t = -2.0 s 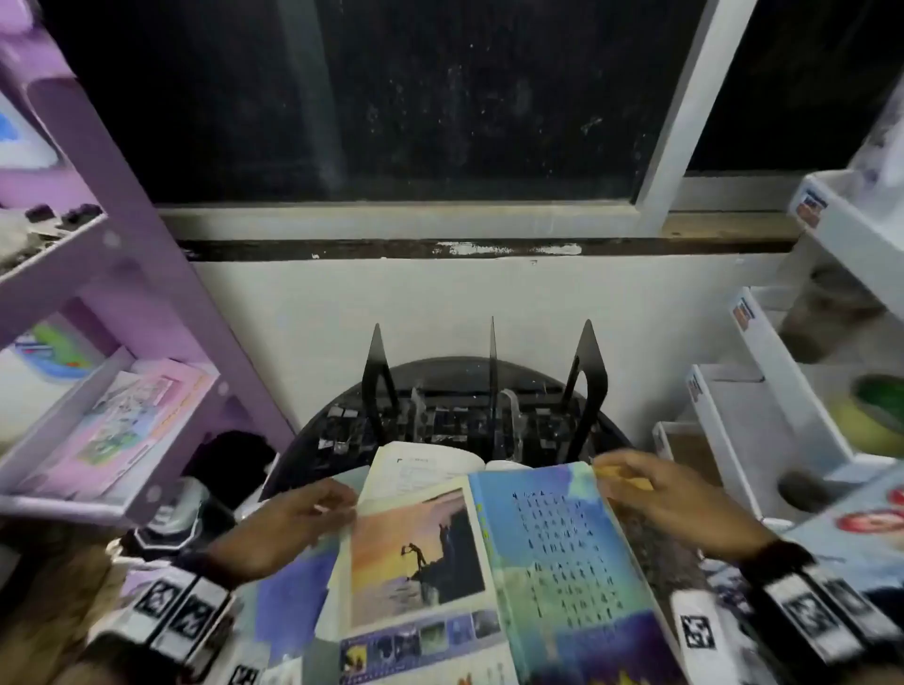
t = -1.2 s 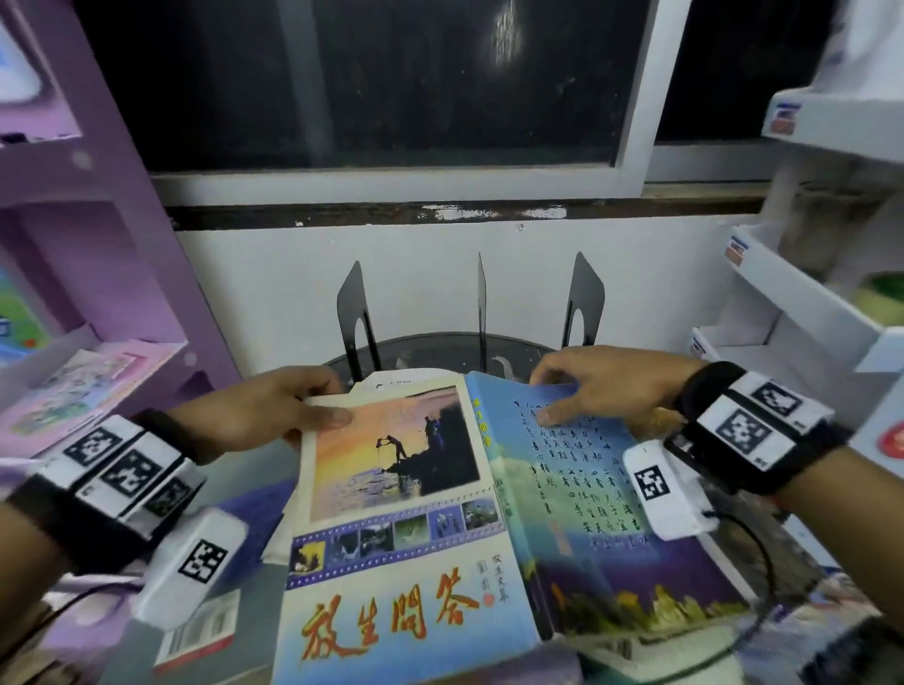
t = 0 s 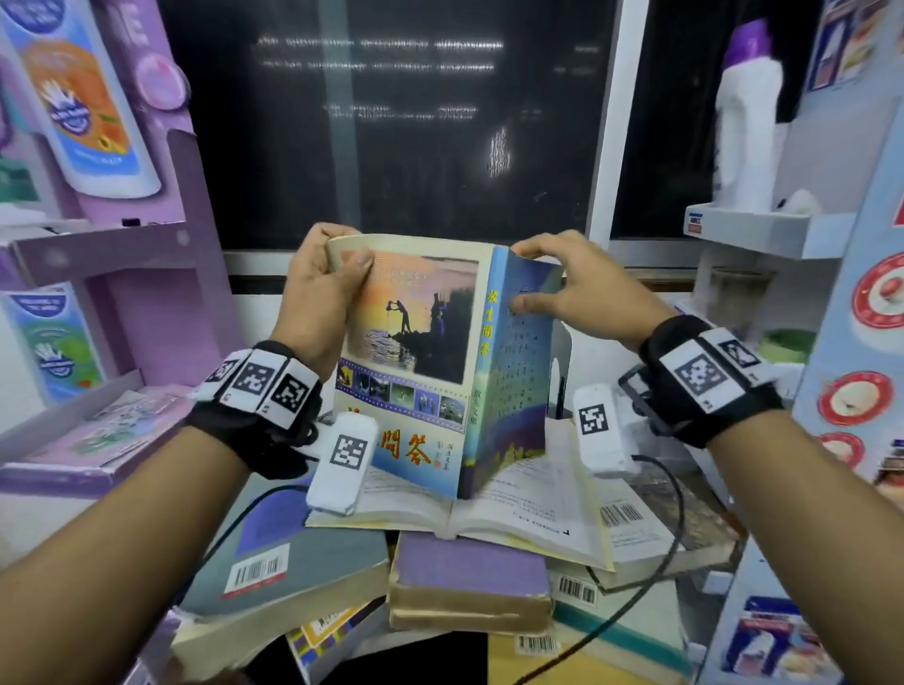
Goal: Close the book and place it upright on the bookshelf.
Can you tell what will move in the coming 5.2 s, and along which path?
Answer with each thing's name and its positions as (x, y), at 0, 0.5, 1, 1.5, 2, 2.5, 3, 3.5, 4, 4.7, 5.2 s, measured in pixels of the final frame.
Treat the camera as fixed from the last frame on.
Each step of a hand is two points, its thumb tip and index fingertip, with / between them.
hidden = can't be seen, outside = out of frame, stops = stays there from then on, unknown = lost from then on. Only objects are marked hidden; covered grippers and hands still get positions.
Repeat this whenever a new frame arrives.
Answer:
blue book with sunset cover: (452, 367) (424, 368) (420, 352) (422, 352) (426, 305) (399, 335) (387, 355) (377, 357) (370, 355) (381, 350) (381, 350)
left hand: (364, 253)/(362, 246) (385, 259)/(383, 255) (391, 251)/(385, 241) (404, 257)/(404, 241) (373, 305)/(375, 300) (370, 327)/(379, 321) (366, 326)/(377, 319) (365, 324)/(374, 319) (360, 336)/(373, 324) (354, 354)/(360, 361) (398, 388)/(392, 397)
right hand: (506, 303)/(504, 261) (458, 268)/(432, 234) (429, 279)/(421, 242) (433, 285)/(428, 248) (450, 257)/(441, 238) (416, 297)/(414, 282) (383, 323)/(385, 314) (363, 324)/(373, 323) (348, 327)/(368, 319) (389, 335)/(403, 331) (485, 388)/(498, 393)

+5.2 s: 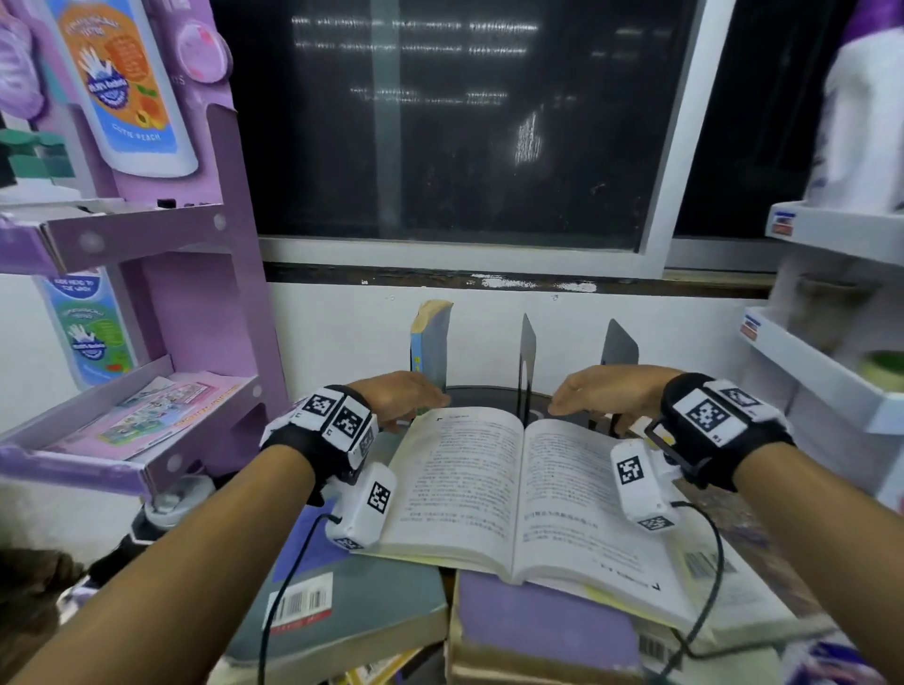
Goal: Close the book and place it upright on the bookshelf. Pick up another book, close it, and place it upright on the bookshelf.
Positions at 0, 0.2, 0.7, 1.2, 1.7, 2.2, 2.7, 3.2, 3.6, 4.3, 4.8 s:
pale yellow paperback: (520, 497) (520, 497) (520, 497) (519, 492) (524, 414) (521, 386) (519, 389) (512, 390) (480, 401) (477, 374) (478, 369)
left hand: (448, 399)/(440, 408) (462, 409)/(444, 424) (457, 432)/(437, 412) (442, 417)/(429, 366) (444, 330)/(440, 288) (452, 327)/(459, 296) (434, 334)/(437, 302) (458, 325)/(466, 294) (473, 311)/(488, 298) (439, 305)/(447, 291) (427, 283)/(443, 265)
right hand: (549, 406)/(559, 409) (572, 425)/(580, 427) (578, 456)/(591, 457) (581, 447)/(594, 417) (587, 360)/(599, 326) (574, 313)/(582, 297) (597, 315)/(604, 279) (544, 307)/(555, 301) (486, 345)/(494, 297) (489, 340)/(492, 291) (511, 323)/(536, 258)

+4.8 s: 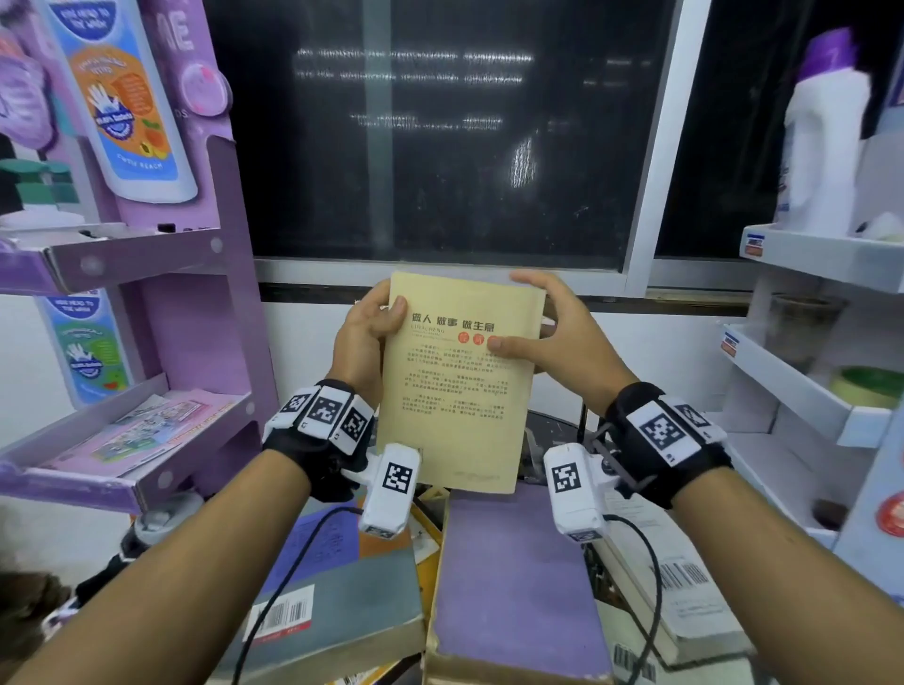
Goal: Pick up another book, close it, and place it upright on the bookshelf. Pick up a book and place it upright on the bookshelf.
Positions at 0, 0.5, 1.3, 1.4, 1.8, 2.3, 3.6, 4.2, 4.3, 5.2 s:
pale yellow paperback: (458, 384) (464, 398) (445, 356) (438, 359) (414, 372) (398, 370) (394, 382) (378, 401) stops
left hand: (408, 302)/(424, 286) (424, 315)/(445, 309) (415, 348)/(416, 336) (418, 348)/(417, 337) (410, 350)/(413, 337) (406, 346)/(411, 335) (396, 350)/(401, 335) (332, 418)/(327, 413) (325, 431)/(316, 427) (304, 503)/(280, 505)
right hand: (486, 340)/(511, 279) (499, 348)/(484, 315) (469, 324)/(469, 307) (459, 331)/(459, 312) (426, 349)/(439, 323) (412, 362)/(418, 345) (407, 389)/(424, 341) (387, 398)/(413, 366) (371, 416)/(402, 387) (360, 525)/(388, 491)

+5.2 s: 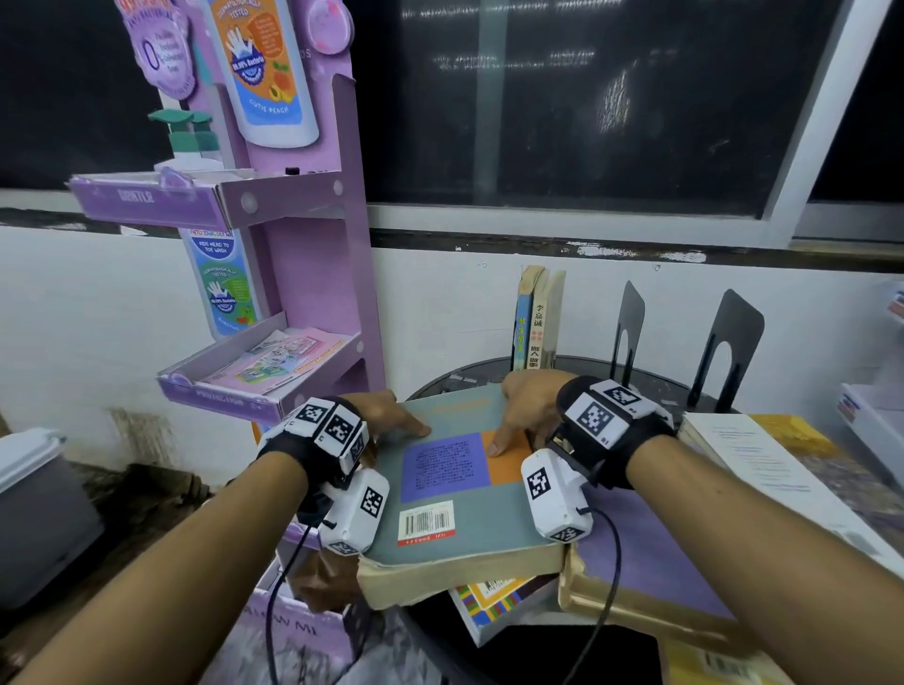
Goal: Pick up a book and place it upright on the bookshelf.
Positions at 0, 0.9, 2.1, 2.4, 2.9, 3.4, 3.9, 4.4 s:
thick grey-green book with blue and orange squares: (455, 483) (441, 426) (448, 392) (457, 390) (491, 354) (614, 325) (632, 320) (600, 320)
left hand: (431, 431)/(406, 431) (400, 374)/(363, 343) (385, 299)/(399, 292) (400, 292)/(413, 284) (445, 229)/(462, 231) (525, 230)/(531, 234) (553, 284)/(538, 270) (561, 293)/(552, 280)
right hand: (488, 455)/(508, 428) (485, 415)/(504, 351) (480, 330)/(500, 264) (488, 331)/(486, 283) (525, 278)/(528, 227) (647, 223)/(667, 183) (645, 225)/(668, 203) (614, 244)/(632, 231)

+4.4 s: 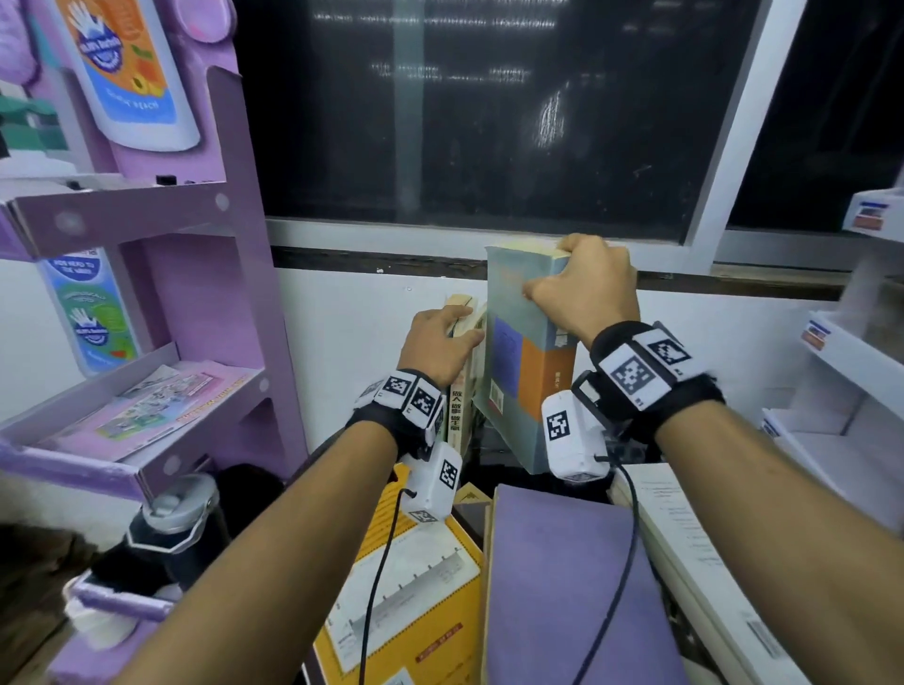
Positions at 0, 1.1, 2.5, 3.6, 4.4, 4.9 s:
thick grey-green book with blue and orange squares: (525, 360) (473, 380) (463, 380) (472, 390) (542, 410) (542, 410)
left hand: (483, 330)/(474, 313) (464, 329)/(468, 315) (461, 328)/(469, 317) (466, 342)/(457, 325) (532, 462)/(504, 456) (562, 544)/(501, 484)
right hand: (535, 279)/(555, 264) (465, 317)/(494, 298) (453, 375)/(481, 307) (472, 384)/(497, 300) (562, 520)/(577, 471) (577, 585)/(579, 519)

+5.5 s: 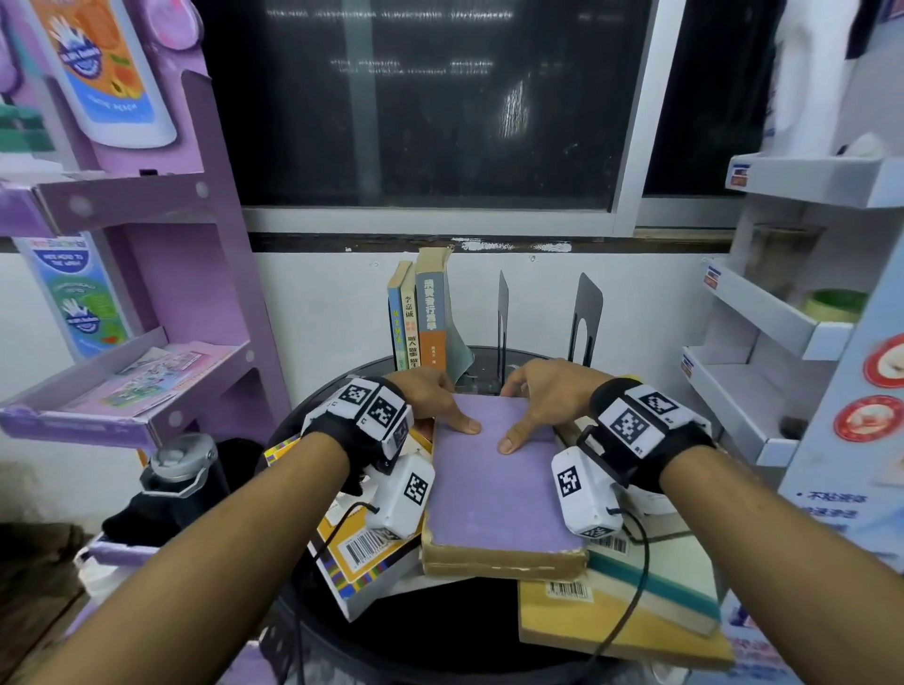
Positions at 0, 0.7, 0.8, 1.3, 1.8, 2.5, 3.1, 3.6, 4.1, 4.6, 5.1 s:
thick purple book: (501, 477) (490, 444) (491, 435) (468, 393) (459, 397) (459, 406) (463, 384) (490, 358) (487, 339) (475, 342) (469, 349)
left hand: (481, 433)/(458, 415) (470, 383)/(462, 356) (468, 375)/(465, 347) (451, 351)/(444, 304) (441, 356)/(429, 289) (436, 320)/(445, 303) (440, 292)/(452, 276) (437, 262)/(433, 250) (450, 267)/(438, 255) stops
right hand: (499, 448)/(503, 405) (500, 403)/(502, 349) (501, 391)/(501, 332) (490, 339)/(509, 290) (473, 343)/(486, 304) (465, 348)/(461, 309) (466, 338)/(459, 294) (487, 312)/(501, 265) (487, 297)/(503, 274) (469, 307)/(480, 291) (451, 306)/(469, 292)

